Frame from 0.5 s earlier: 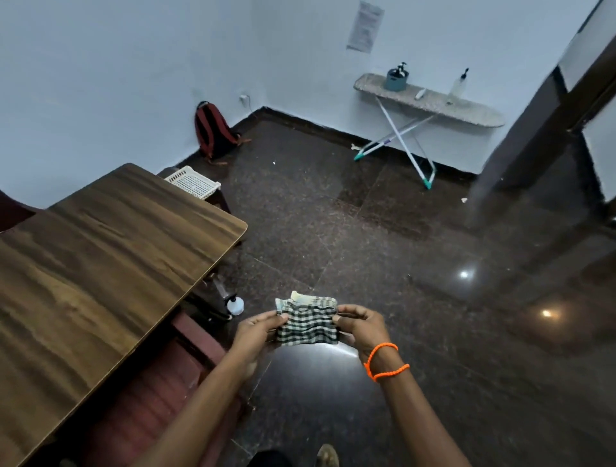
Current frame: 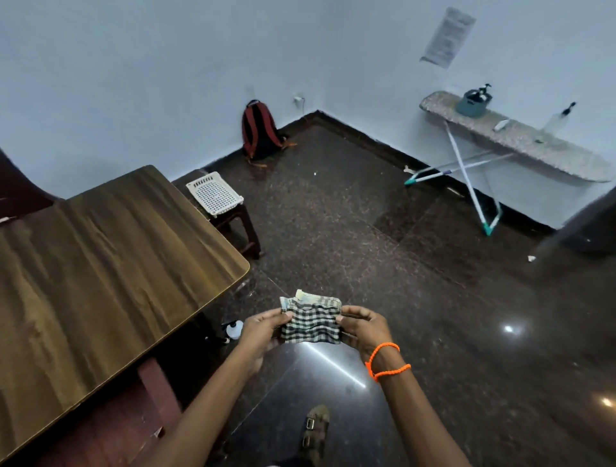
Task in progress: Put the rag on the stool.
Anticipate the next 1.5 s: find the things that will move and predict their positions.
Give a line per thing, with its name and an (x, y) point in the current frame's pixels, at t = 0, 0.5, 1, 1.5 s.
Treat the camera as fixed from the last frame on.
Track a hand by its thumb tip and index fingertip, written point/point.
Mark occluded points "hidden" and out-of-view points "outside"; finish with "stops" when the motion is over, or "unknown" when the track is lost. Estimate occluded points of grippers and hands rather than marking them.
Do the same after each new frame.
black and white checkered rag: (311, 319) (305, 209) (270, 150) (220, 155)
left hand: (294, 318)/(292, 312) (293, 209)/(290, 209) (260, 150)/(258, 152) (211, 154)/(207, 163)
right hand: (337, 322)/(339, 313) (323, 206)/(323, 199) (282, 147)/(280, 141) (230, 151)/(226, 147)

